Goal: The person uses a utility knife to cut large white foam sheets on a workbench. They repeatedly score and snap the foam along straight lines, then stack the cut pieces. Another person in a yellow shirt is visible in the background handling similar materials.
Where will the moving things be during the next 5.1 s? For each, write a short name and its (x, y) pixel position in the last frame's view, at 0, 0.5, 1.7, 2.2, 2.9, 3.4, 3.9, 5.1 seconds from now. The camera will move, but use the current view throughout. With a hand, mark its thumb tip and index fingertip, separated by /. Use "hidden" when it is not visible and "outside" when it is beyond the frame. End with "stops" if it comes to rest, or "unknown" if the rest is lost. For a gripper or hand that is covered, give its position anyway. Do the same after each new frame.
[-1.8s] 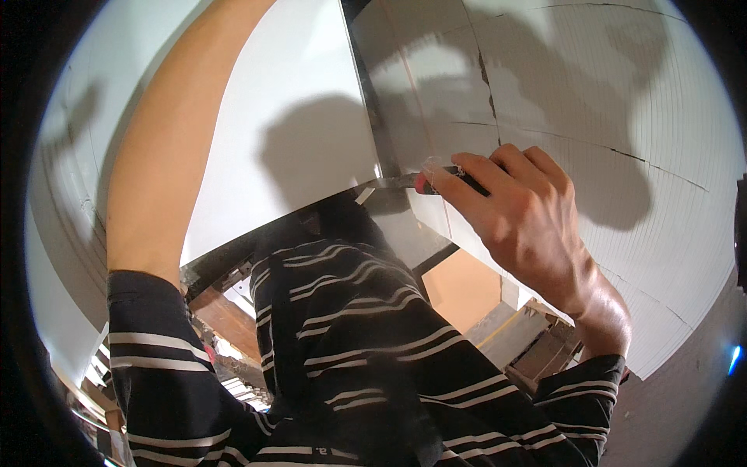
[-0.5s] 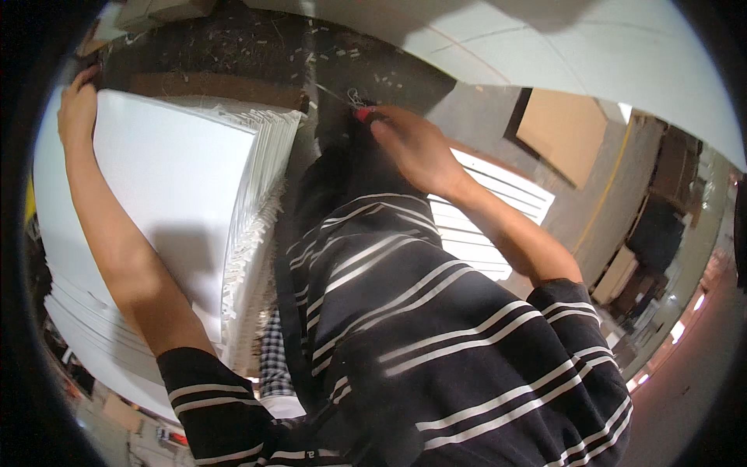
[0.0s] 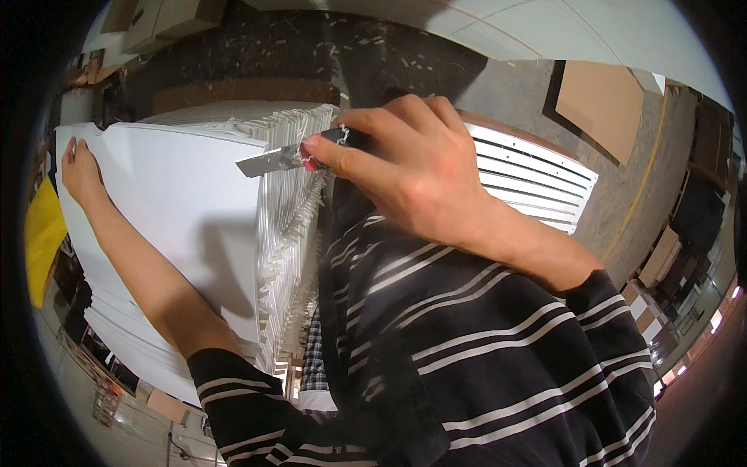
red and black utility knife: (315, 152) (346, 138) (285, 109) (211, 106) (151, 124) (133, 141) (118, 155) (96, 147)
white foam sheet with curved notch: (169, 216) (187, 210) (192, 200) (180, 201) (170, 209) (155, 220) (151, 225) (136, 221)
left hand: (79, 140)/(75, 137) (85, 128)/(77, 132) (95, 116)/(81, 116) (83, 136)/(75, 129) (77, 183)/(71, 163) (73, 206)/(67, 191) (74, 208)/(61, 216) (99, 171)/(56, 198)
right hand: (357, 166)/(319, 143) (376, 152)/(349, 126) (321, 109)/(285, 93) (235, 105)/(213, 95) (170, 114)/(147, 112) (148, 130)/(125, 132) (126, 147)/(112, 147) (99, 140)/(96, 135)

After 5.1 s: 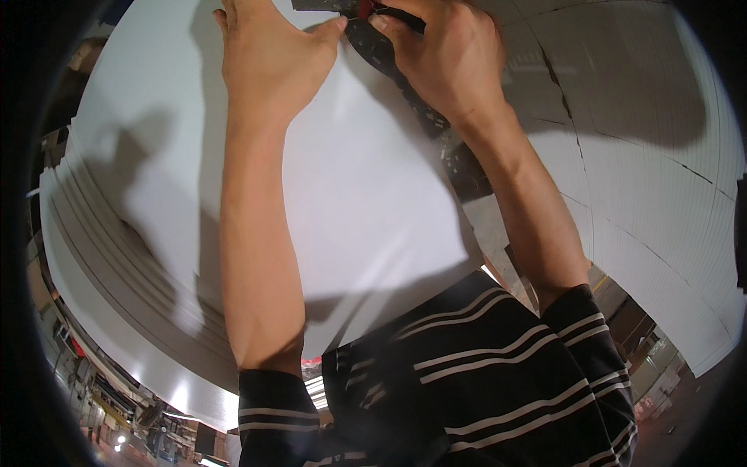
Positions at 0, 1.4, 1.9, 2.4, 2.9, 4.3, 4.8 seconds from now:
red and black utility knife: (366, 7) outside hidden hidden hidden hidden hidden
white foam sheet with curved notch: (292, 123) (165, 141) (148, 140) (151, 136) (161, 126) (148, 114) (152, 104)
left hand: (312, 17)/outside (254, 74)/(221, 18) (245, 54)/(206, 10) (152, 56)/(127, 57) (145, 60)/(125, 61) (144, 58)/(121, 55) (138, 69)/(116, 62)
right hand: (387, 14)/(382, 0) outside unknown

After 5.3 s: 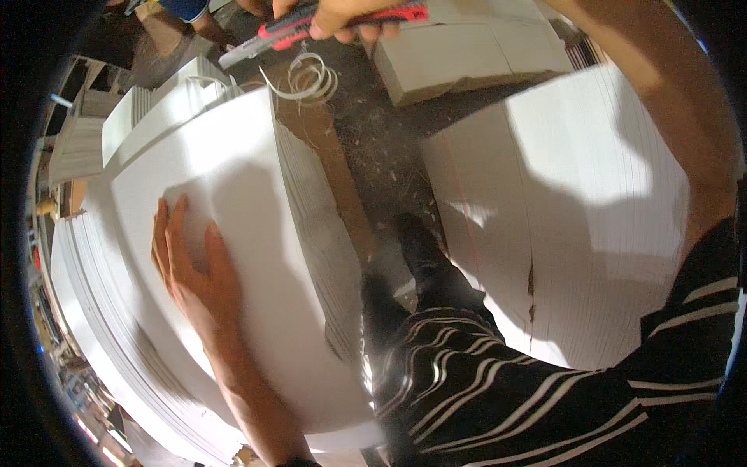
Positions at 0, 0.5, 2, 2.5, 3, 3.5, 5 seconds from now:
red and black utility knife: (292, 28) (285, 4) (362, 41) (380, 44) (317, 36) (358, 60) (363, 181)
white foam sheet with curved notch: (228, 251) (234, 217) (211, 158) (217, 165) (214, 186) (241, 223) (246, 244)
left hand: (203, 223)/(181, 193) (205, 172)/(185, 134) (203, 162)/(179, 138) (199, 160)/(173, 148) (194, 169)/(176, 133) (216, 145)/(201, 123) (209, 206)/(192, 183)
right hand: (290, 10)/(286, 9) outside (394, 36)/(356, 27) (404, 41)/(395, 37) (309, 57)/(313, 49) (345, 58)/(338, 41) (372, 194)/(347, 175)

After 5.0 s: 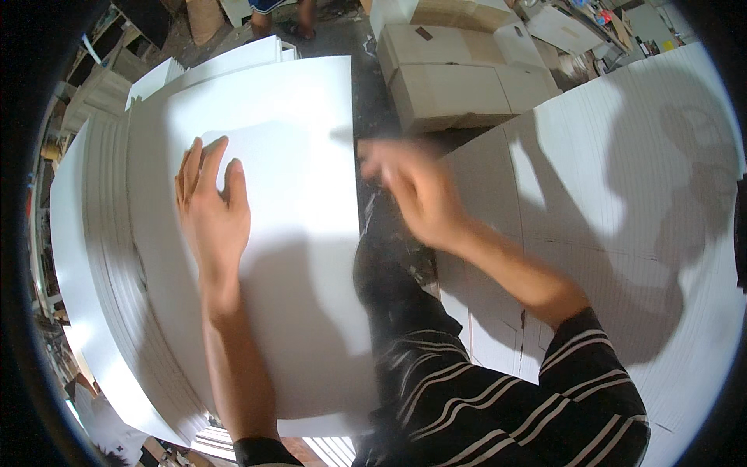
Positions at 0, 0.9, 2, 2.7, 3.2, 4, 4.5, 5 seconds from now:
red and black utility knife: (376, 161) (362, 251) (365, 229) (361, 247) (380, 275) (392, 280) (409, 304) (390, 292)
white foam sheet with curved notch: (257, 210) (260, 220) (262, 226) (271, 242) (273, 244) (281, 244) stops
left hand: (233, 167)/(222, 144) (226, 157)/(217, 133) (226, 149)/(218, 129) (233, 150)/(226, 128) (234, 151)/(228, 126) (242, 147)/(234, 118) (244, 140)/(237, 114) (250, 150)/(235, 119)
right hand: (380, 175)/(364, 153) (364, 248)/(343, 236) (368, 254)/(349, 243) (362, 260)/(346, 245) (373, 279)/(347, 276) (378, 289)/(355, 285) (396, 315)/(376, 314) (393, 295)/(373, 293)

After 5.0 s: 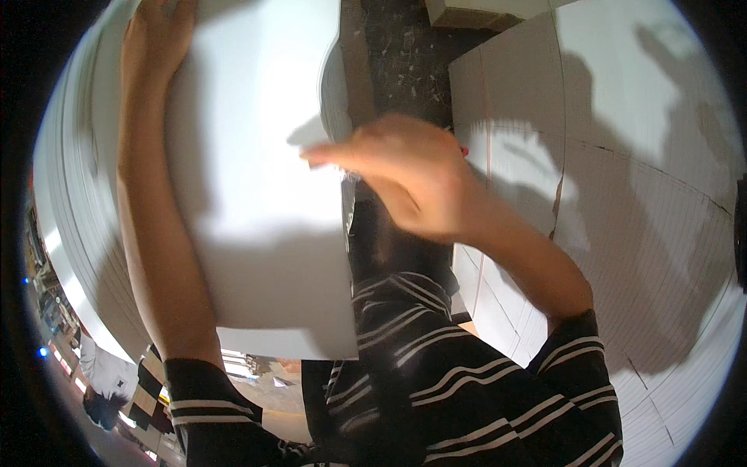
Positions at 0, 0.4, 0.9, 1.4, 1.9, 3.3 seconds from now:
red and black utility knife: (350, 160) (365, 317) (338, 101) (371, 339) (458, 270) (369, 290)
white foam sheet with curved notch: (231, 111) (222, 96) (216, 84) (219, 81) (176, 133) hidden
left hand: (191, 6)/outside outside outside outside (340, 310)/(353, 285) unknown
right hand: (356, 167)/(316, 156) (342, 330)/(313, 321) (328, 115)/(302, 81) (357, 347)/(328, 350) (449, 272)/(445, 252) (342, 294)/(351, 273)

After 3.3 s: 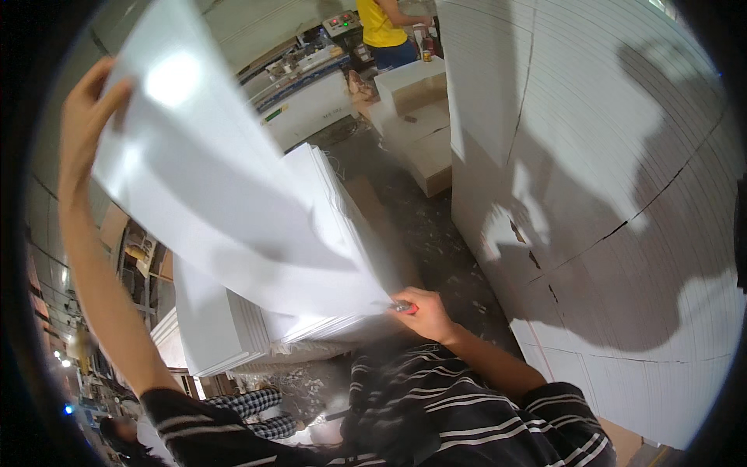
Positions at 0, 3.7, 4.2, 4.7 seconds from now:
red and black utility knife: (405, 307) (415, 292) (396, 265) (406, 269)
white foam sheet with curved notch: (228, 193) (338, 290) (340, 287) (349, 294)
left hand: (126, 88)/(126, 74) (334, 170)/(333, 153) (334, 170)/(332, 153) (321, 168)/(311, 153)
right hand: (391, 312)/(393, 297) (423, 304)/(417, 286) (405, 276)/(400, 260) (429, 286)/(411, 264)

